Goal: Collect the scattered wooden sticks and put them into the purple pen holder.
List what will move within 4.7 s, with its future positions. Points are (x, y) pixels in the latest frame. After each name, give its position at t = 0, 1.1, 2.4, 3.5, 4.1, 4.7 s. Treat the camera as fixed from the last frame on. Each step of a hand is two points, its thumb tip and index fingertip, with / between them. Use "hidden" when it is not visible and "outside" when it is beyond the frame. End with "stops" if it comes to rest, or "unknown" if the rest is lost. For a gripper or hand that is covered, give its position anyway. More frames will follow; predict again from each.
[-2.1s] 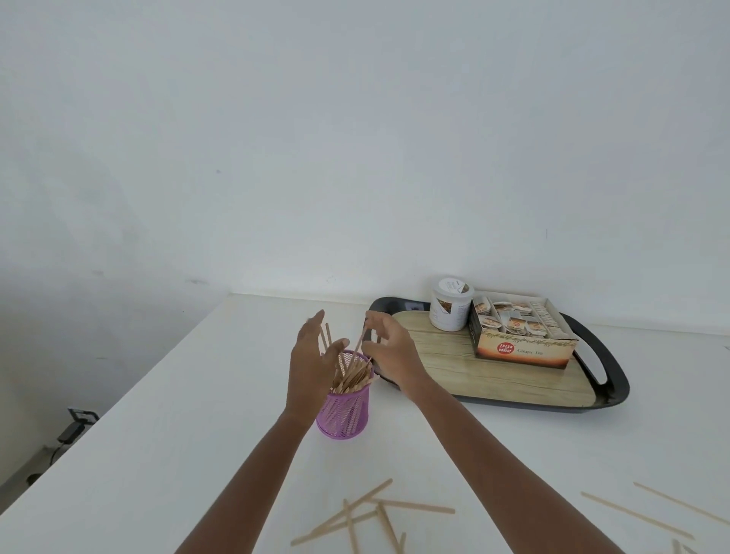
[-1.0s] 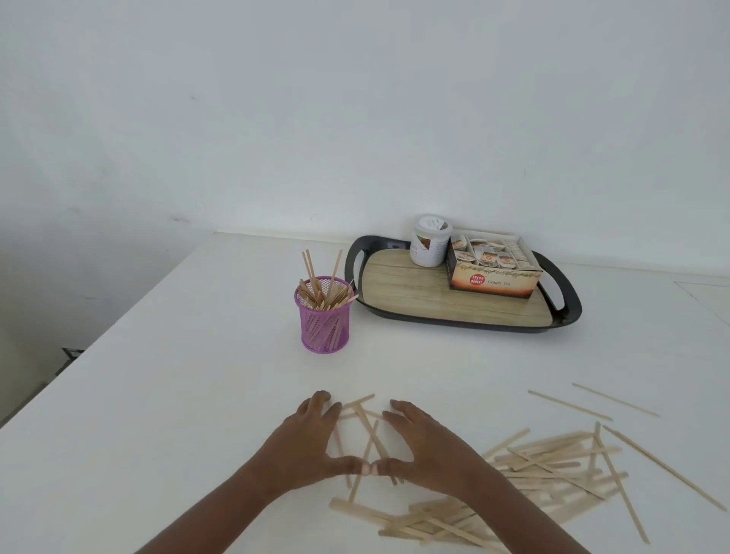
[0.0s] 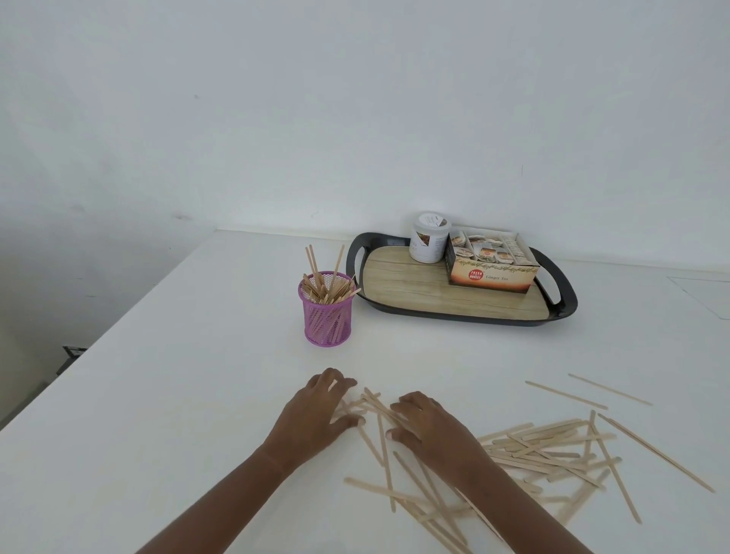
bunch of wooden sticks: (348, 409) (366, 406) (349, 382) (311, 206) (317, 250) (315, 279)
bunch of wooden sticks: (395, 423) (427, 420) (435, 388) (375, 202) (362, 211) (336, 259)
left hand: (365, 412)/(359, 372) (375, 405)/(378, 370) (337, 418)/(339, 402) (311, 216)/(315, 211) (313, 258)/(319, 257) (315, 277)/(319, 275)
right hand: (384, 425)/(388, 398) (424, 426)/(426, 395) (437, 379)/(428, 386) (373, 209)/(371, 195) (359, 215)/(359, 204) (337, 268)/(331, 261)

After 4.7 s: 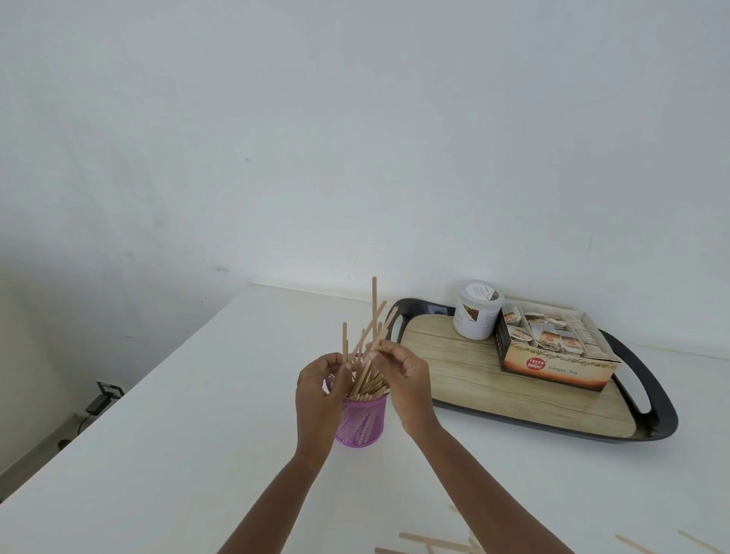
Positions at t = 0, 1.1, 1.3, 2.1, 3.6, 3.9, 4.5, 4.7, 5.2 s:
bunch of wooden sticks: (372, 348) (365, 356) (362, 366) (368, 370) hidden hidden hidden hidden hidden
single wooden stick: hidden hidden hidden hidden (469, 427) (398, 327) (362, 375) (369, 384) hidden
left hand: (346, 363)/(350, 361) (346, 364)/(350, 358) (349, 363)/(352, 365) (335, 357)/(332, 334) (354, 438)/(333, 403) (352, 438)/(333, 402) (346, 432)/(334, 402) (345, 434)/(335, 404) (342, 473)/(328, 428)
right hand: (372, 355)/(366, 347) (341, 347)/(342, 317) (347, 328)/(333, 336) (374, 333)/(364, 329) (452, 396)/(450, 400) (403, 316)/(412, 279) (377, 377)/(371, 366) (392, 386)/(384, 370) (536, 530)/(513, 517)

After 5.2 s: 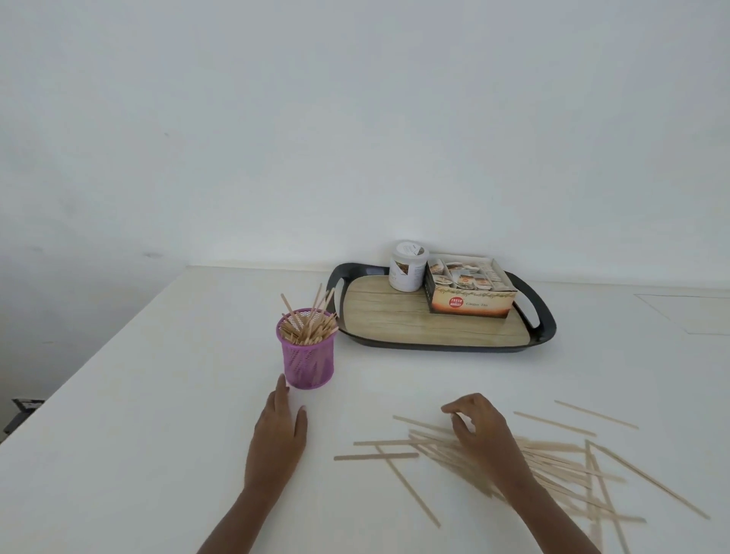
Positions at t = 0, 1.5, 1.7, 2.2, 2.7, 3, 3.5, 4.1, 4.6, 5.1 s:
bunch of wooden sticks: (451, 455) (463, 437) (462, 433) (437, 389) (376, 337) (319, 302) (268, 221) (284, 291) (309, 323) hidden
bunch of wooden sticks: (536, 463) (503, 438) (505, 433) (505, 378) (463, 337) (395, 319) (336, 252) (323, 292) (318, 318) hidden
left hand: (299, 409)/(283, 375) (454, 428)/(455, 425) (450, 422)/(453, 419) (421, 383)/(438, 365) (359, 343)/(380, 348) (315, 309)/(334, 327) (268, 230)/(288, 242) (288, 299)/(302, 295) (295, 285)/(292, 261) (307, 296)/(295, 262)
right hand: (457, 418)/(440, 413) (500, 429)/(490, 427) (503, 418)/(495, 423) (512, 376)/(497, 376) (454, 337)/(448, 341) (388, 319)/(380, 314) (332, 254)/(322, 248) (318, 296)/(312, 293) (324, 285)/(315, 273) (328, 298)/(328, 269)

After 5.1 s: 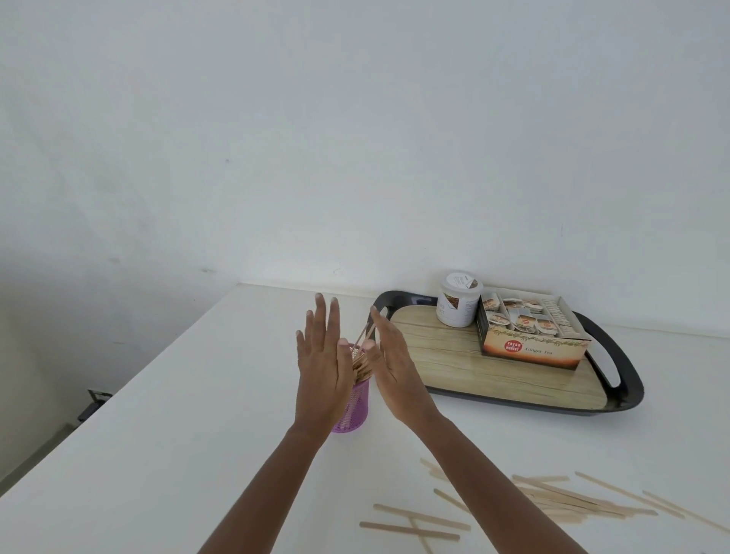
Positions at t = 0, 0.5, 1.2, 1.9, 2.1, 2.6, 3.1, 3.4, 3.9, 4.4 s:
bunch of wooden sticks: (570, 503) (570, 503) (568, 511) (575, 518) (576, 518) (566, 509) (564, 502) (563, 498) (547, 479) (548, 431)
left hand: (343, 336)/(333, 298) (436, 432)/(446, 398) (571, 528)/(546, 463) (572, 524)/(555, 493) (562, 525)/(550, 498) (527, 486)/(540, 485) (525, 480)/(538, 476) (519, 481)/(534, 479) (511, 491)/(531, 460) (525, 426)/(524, 416)
right hand: (366, 340)/(369, 305) (456, 411)/(445, 396) (624, 487)/(613, 472) outside outside (678, 541)/(670, 517) outside/(653, 553) outside outside/(643, 532) (669, 553)/(637, 535)

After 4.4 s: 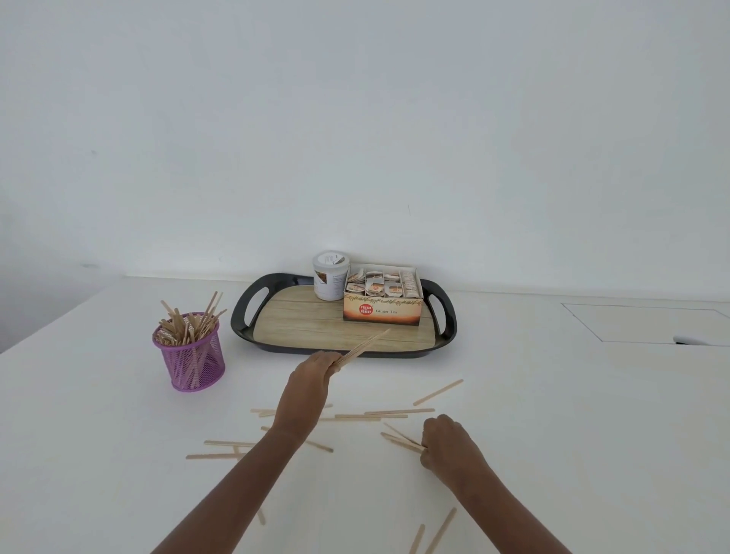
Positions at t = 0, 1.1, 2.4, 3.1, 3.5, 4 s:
bunch of wooden sticks: (344, 360) (209, 305) (175, 307) (154, 314) hidden hidden
bunch of wooden sticks: (420, 447) (305, 365) (187, 302) (174, 309) hidden hidden
bunch of wooden sticks: hidden (350, 406) (350, 406) (350, 406) (350, 406) (394, 414)
left hand: (332, 360)/(338, 354) (216, 318)/(224, 308) (166, 313)/(182, 305) (172, 336)/(184, 308) (253, 402)/(260, 393) (372, 459)/(347, 400)
right hand: (433, 441)/(419, 434) (309, 362)/(304, 368) (192, 308)/(190, 304) (250, 321)/(249, 309) (340, 377)/(335, 373) (422, 410)/(424, 396)

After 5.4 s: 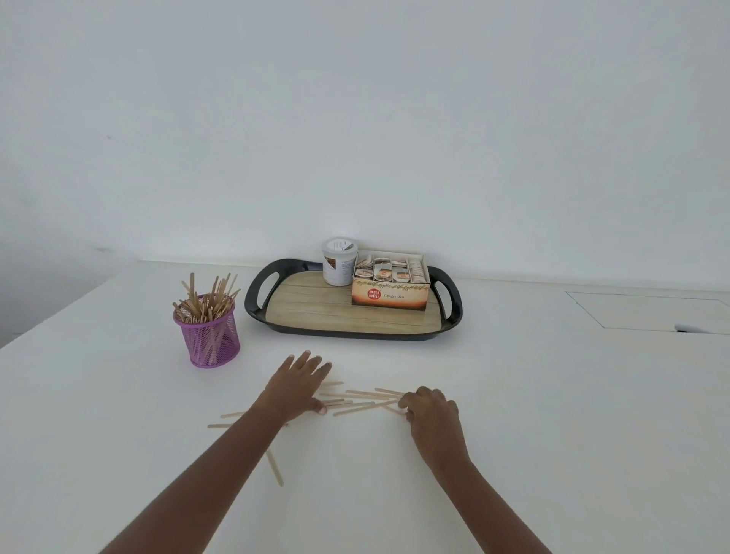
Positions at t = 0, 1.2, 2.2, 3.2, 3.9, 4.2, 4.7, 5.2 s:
bunch of wooden sticks: (325, 399) (299, 407) (285, 389) (158, 252) (166, 272) (185, 279) (193, 289) (197, 303)
bunch of wooden sticks: (394, 399) (337, 417) (340, 391) (251, 284) (217, 283) (217, 262) (211, 263) (207, 302)
left hand: (327, 406)/(329, 357) (298, 398)/(300, 389) (244, 451)/(262, 418) (160, 254)/(168, 251) (167, 271)/(176, 271) (185, 283)/(192, 284) (185, 285)/(199, 275) (178, 276)/(191, 263)
right hand: (415, 404)/(399, 394) (347, 412)/(336, 404) (359, 388)/(342, 376) (260, 293)/(243, 294) (223, 283)/(221, 287) (229, 274)/(217, 272) (209, 275)/(194, 270) (214, 274)/(206, 259)

